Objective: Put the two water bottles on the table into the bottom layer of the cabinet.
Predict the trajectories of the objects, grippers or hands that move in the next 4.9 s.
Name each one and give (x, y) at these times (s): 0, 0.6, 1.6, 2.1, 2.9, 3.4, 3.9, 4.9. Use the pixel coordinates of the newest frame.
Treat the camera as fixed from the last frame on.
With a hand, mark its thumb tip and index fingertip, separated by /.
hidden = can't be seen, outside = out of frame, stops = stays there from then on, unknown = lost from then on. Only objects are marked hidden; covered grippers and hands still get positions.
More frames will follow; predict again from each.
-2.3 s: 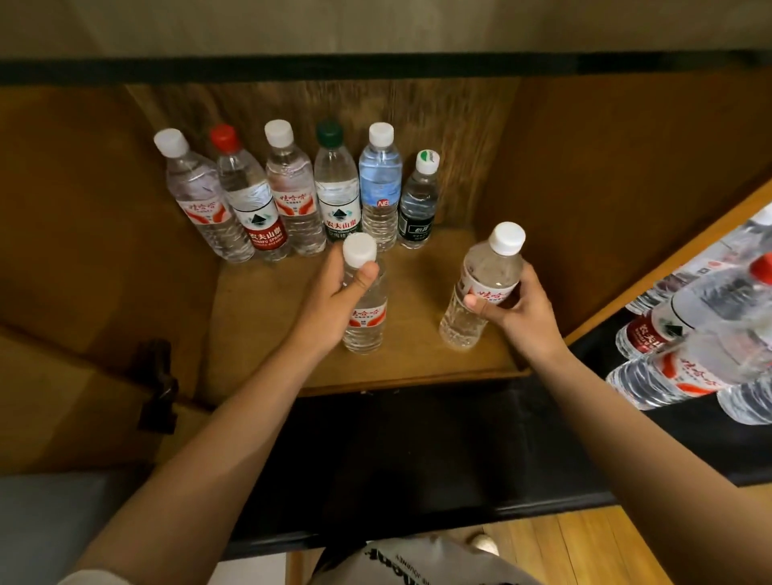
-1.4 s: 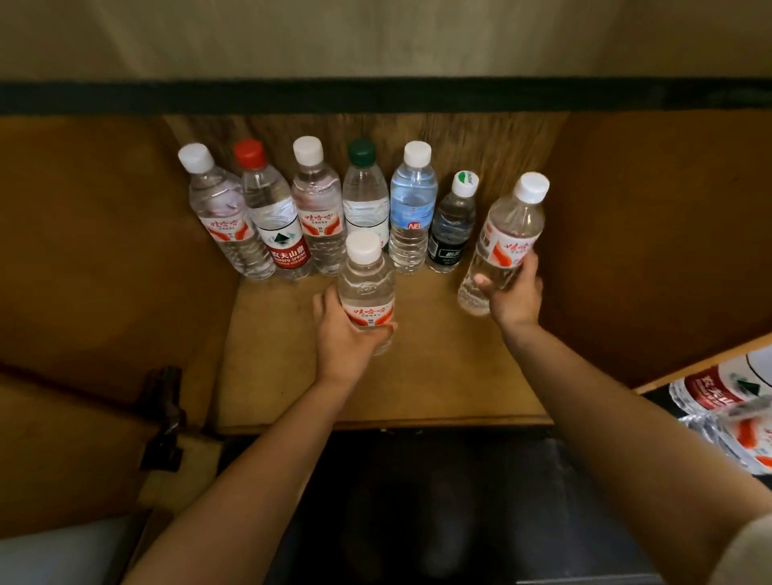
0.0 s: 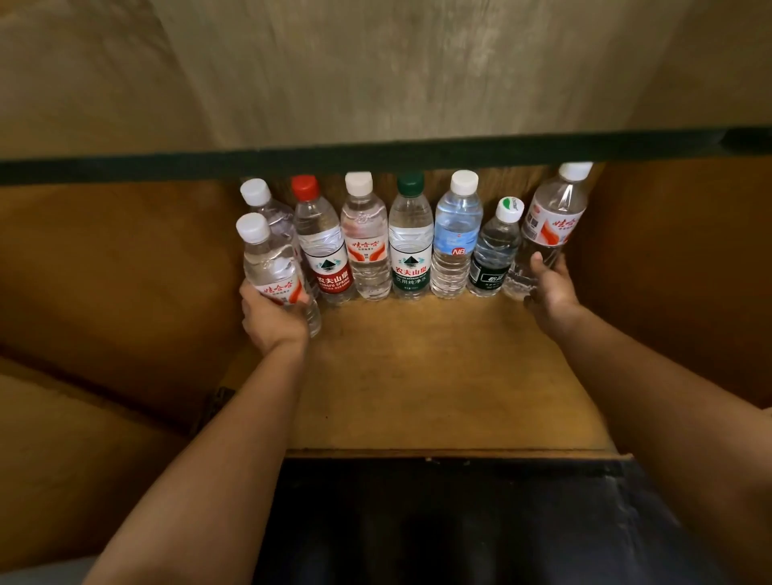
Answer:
white-capped bottle with red and white label: hidden hidden hidden hidden outside outside outside (662, 537)
left hand: (303, 293)/(254, 278) (295, 301)/(256, 300) (270, 284)/(281, 294) (389, 324)/(408, 320) outside outside outside (695, 579)/(649, 477)
right hand: (528, 256)/(549, 247) (538, 254)/(546, 246) (547, 250)/(530, 249) (539, 309)/(530, 288) outside outside outside outside

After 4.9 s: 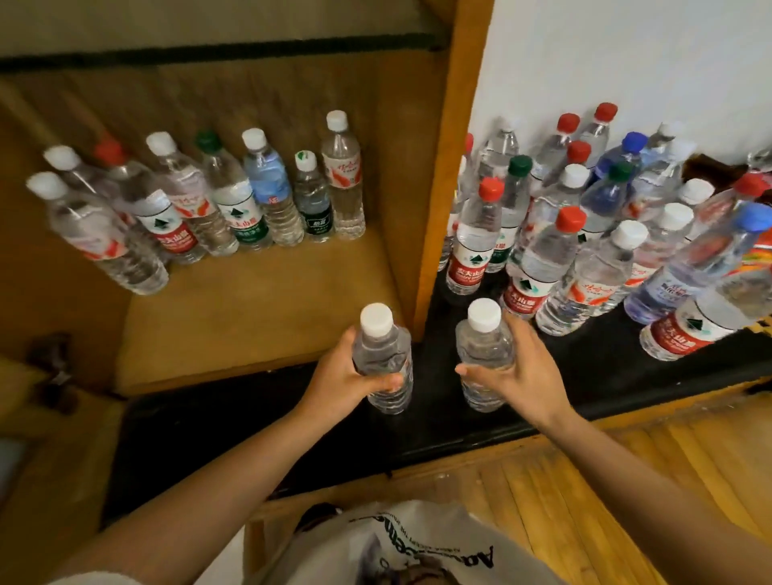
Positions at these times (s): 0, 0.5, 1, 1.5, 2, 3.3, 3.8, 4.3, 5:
white-capped bottle with red and white label: (382, 359) (216, 328) (174, 297) (153, 251) (153, 243) (152, 230) stops
white-capped bottle with red and white label: (485, 356) (314, 315) (249, 282) (218, 246) (204, 236) (203, 224) (198, 232) stops
left hand: (401, 379)/(380, 327) (237, 337)/(209, 297) (194, 301)/(155, 271) (172, 250)/(130, 219) (166, 243)/(131, 232) (151, 236)/(155, 246) (169, 251)/(183, 259) (320, 321)/(318, 326) (542, 291)/(508, 252)
right hand: (455, 366)/(484, 311) (283, 325)/(311, 278) (207, 293)/(252, 250) (176, 256)/(219, 217) (167, 247)/(208, 208) (189, 227)/(219, 226) (204, 241)/(223, 241) (352, 334)/(343, 330) (591, 316)/(618, 290)

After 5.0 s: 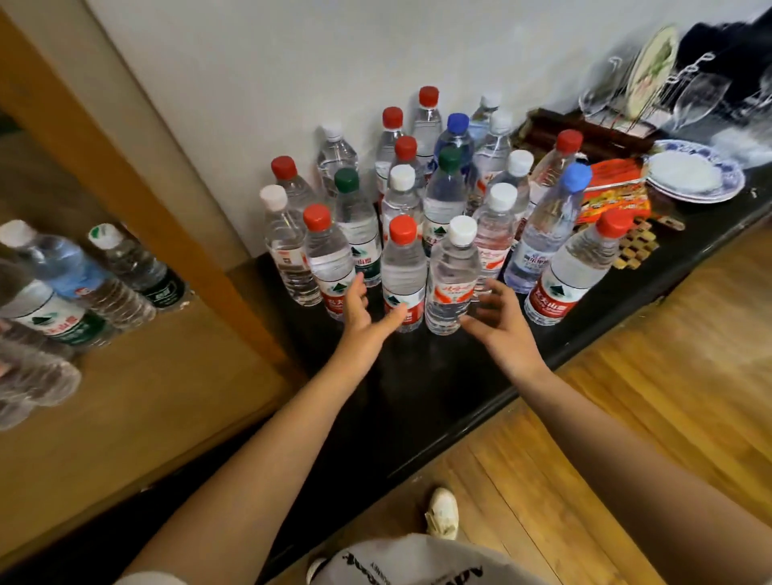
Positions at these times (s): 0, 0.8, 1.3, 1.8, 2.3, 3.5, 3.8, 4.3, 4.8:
red-capped bottle with red and white label: (404, 275) (406, 287) (372, 364) (202, 468) (26, 432) (33, 415) (52, 406) (39, 374) (15, 332)
white-capped bottle with red and white label: (452, 276) (453, 288) (431, 352) (266, 446) (128, 397) (109, 382) (116, 381) (97, 354) (77, 312)
left hand: (402, 309)/(363, 274) (405, 275)/(398, 249) (369, 364)/(362, 324) (186, 471)/(183, 422) (11, 424)/outside (4, 422)/outside (6, 447)/(84, 444) (10, 397)/(76, 391) (2, 344)/(55, 349)
right hand: (457, 319)/(477, 281) (437, 307)/(456, 246) (411, 377)/(425, 312) (246, 478)/(248, 398) (95, 435)/(104, 358) (76, 423)/(96, 342) (127, 398)/(169, 383) (96, 359)/(111, 364) (74, 315)/(83, 328)

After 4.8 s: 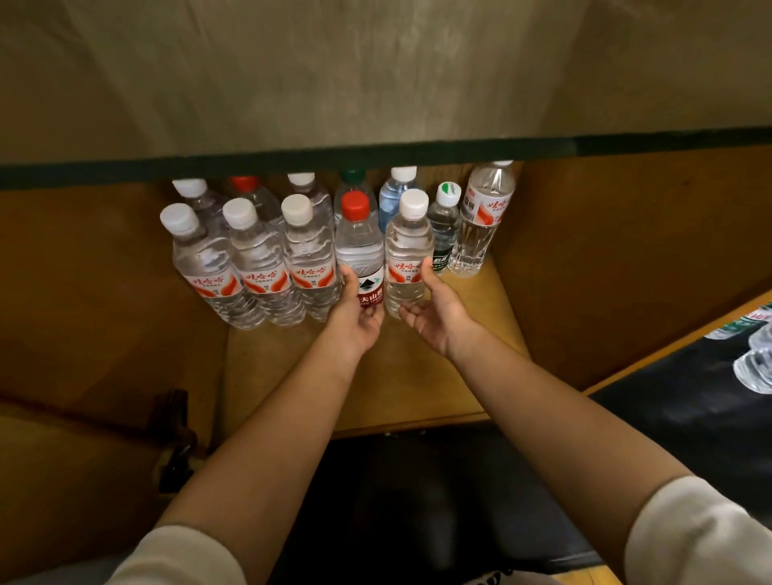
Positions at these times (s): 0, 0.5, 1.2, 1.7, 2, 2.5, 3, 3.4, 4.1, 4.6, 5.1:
red-capped bottle with red and white label: (658, 300) (658, 300) (658, 300) (658, 300) (667, 289) (650, 300) (673, 329) (700, 381) (713, 436) (663, 427) (564, 421)
white-capped bottle with red and white label: (736, 282) (736, 282) (736, 282) (736, 282) (736, 282) (735, 288) (757, 305) (765, 363) (771, 454) (726, 449) (608, 425)
left hand: (354, 261)/(372, 279) (352, 262)/(373, 283) (494, 407)/(502, 404) (678, 443)/(692, 436) (724, 312)/(709, 254) (715, 253)/(688, 238) (730, 287)/(713, 272) (759, 351)/(750, 332) outside/(749, 394) (682, 473)/(672, 406) (593, 466)/(559, 392)
right hand: (418, 258)/(398, 269) (418, 252)/(398, 264) (536, 422)/(527, 404) (747, 443)/(746, 440) outside outside outside outside outside (719, 488)/(746, 427) (605, 471)/(608, 403)

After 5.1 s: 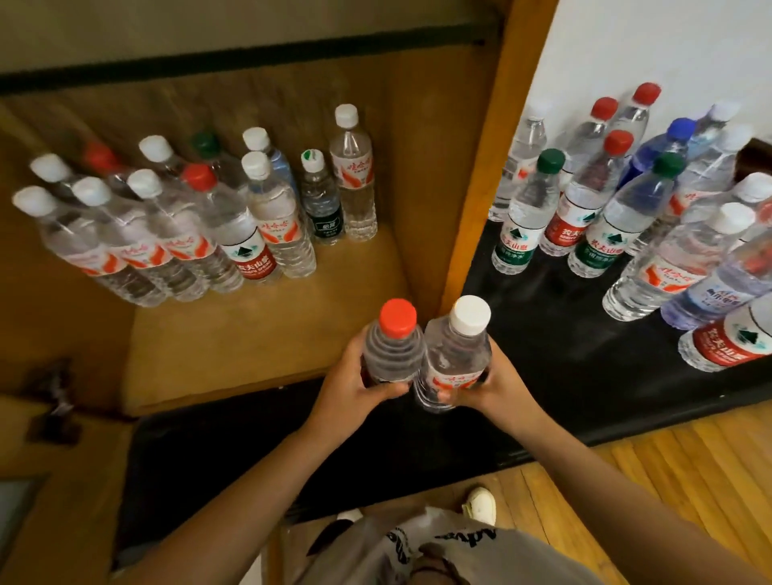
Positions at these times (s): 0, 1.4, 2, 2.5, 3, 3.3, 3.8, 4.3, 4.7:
red-capped bottle with red and white label: (393, 350) (326, 300) (326, 249) (321, 214) (321, 206) (322, 208) stops
white-capped bottle with red and white label: (454, 355) (379, 293) (374, 245) (368, 210) (366, 203) stops
left hand: (411, 384)/(389, 326) (316, 322)/(333, 326) (321, 264)/(336, 275) (327, 228)/(333, 237) (325, 219)/(334, 231) (325, 216)/(336, 231) (344, 274)/(354, 276) (473, 386)/(484, 391) (628, 327)/(611, 294)
right hand: (436, 391)/(449, 334) (385, 321)/(388, 316) (379, 256)/(375, 267) (373, 219)/(363, 232) (371, 210)/(360, 224) (370, 208)/(359, 222) (360, 267)/(360, 261) (531, 385)/(521, 380) (731, 390)/(740, 378)

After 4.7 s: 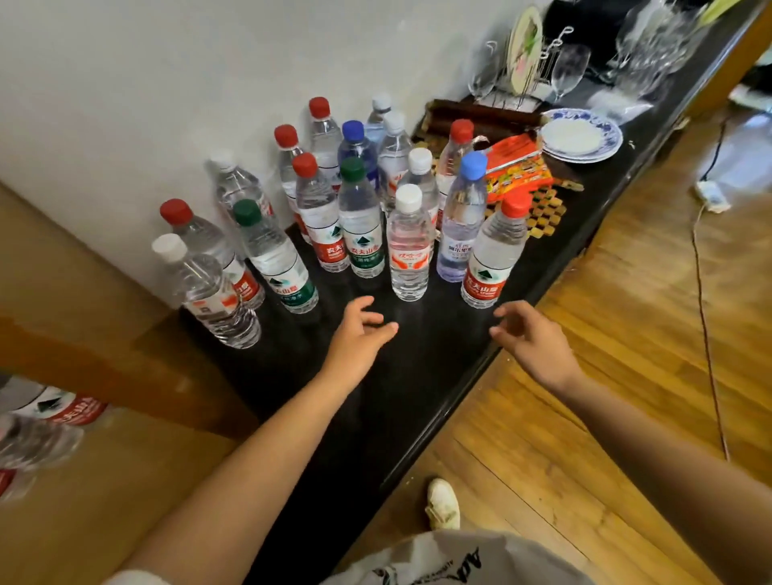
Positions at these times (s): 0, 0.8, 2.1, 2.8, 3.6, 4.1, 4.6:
white-capped bottle with red and white label: (410, 245) (406, 252) outside outside outside outside outside
red-capped bottle with red and white label: (496, 251) (498, 254) outside outside outside outside outside
left hand: (395, 322)/(375, 297) (419, 226)/(402, 200) outside outside outside outside outside
right hand: (489, 329)/(491, 314) (485, 253)/(502, 215) outside/(61, 543) outside outside outside outside

